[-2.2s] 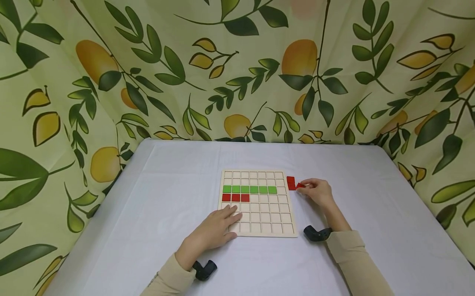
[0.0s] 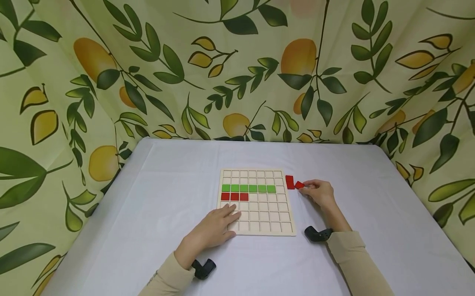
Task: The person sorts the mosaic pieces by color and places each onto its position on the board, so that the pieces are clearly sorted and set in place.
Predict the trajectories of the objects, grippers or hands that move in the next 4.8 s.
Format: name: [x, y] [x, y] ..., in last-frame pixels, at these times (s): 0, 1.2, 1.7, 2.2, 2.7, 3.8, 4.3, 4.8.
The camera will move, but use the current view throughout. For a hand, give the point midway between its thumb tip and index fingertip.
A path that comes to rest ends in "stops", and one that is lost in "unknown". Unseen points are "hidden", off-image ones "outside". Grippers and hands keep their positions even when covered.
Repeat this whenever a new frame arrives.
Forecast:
red square mosaic tile: [299, 185] [294, 186] [291, 187] [286, 188] [281, 189] [271, 192] [265, 194] [260, 195]
right hand: [307, 188] [301, 189] [297, 190] [292, 190] [287, 191] [276, 195] [271, 196] [264, 198]

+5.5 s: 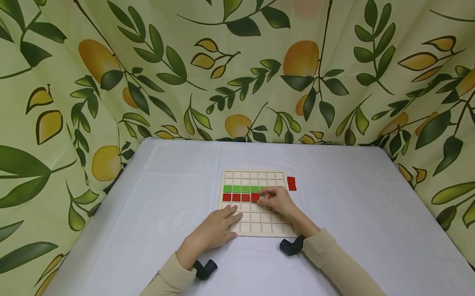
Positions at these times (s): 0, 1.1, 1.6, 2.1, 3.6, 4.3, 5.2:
right hand: [259, 200] [259, 200] [258, 200] [259, 199] [281, 194] [288, 191] [297, 189]

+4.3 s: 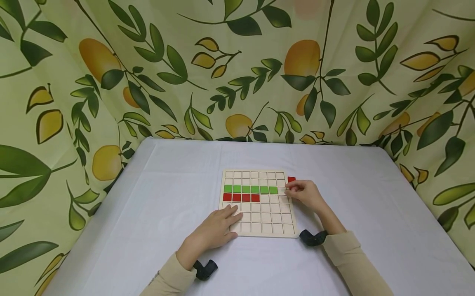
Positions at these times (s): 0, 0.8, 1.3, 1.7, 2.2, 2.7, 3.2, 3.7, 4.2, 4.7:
right hand: [289, 192] [297, 189] [299, 189] [300, 189] [297, 189] [297, 191] stops

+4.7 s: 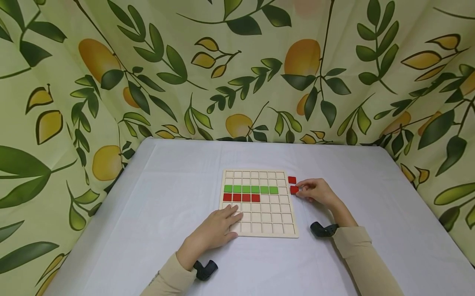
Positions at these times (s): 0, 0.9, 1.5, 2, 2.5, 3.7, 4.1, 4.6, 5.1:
red square mosaic tile: [294, 190] [287, 192] [283, 194] [278, 196] [274, 197] [266, 197] stops
right hand: [301, 192] [294, 194] [288, 197] [283, 198] [279, 199] [271, 200] stops

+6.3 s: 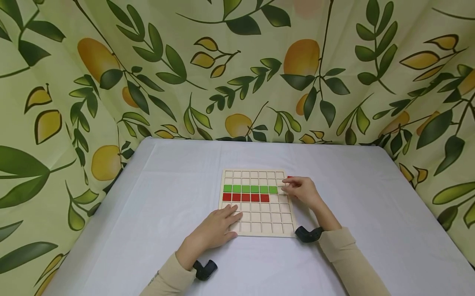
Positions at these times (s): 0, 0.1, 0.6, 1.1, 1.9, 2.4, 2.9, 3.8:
right hand: [286, 187] [288, 186] [294, 182] stops

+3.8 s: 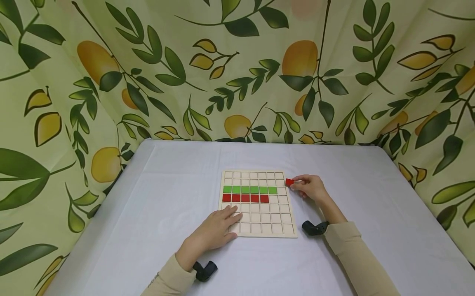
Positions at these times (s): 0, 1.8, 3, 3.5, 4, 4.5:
red square mosaic tile: [289, 183] [280, 192] [276, 197] stops
right hand: [296, 184] [286, 195] [282, 199] stops

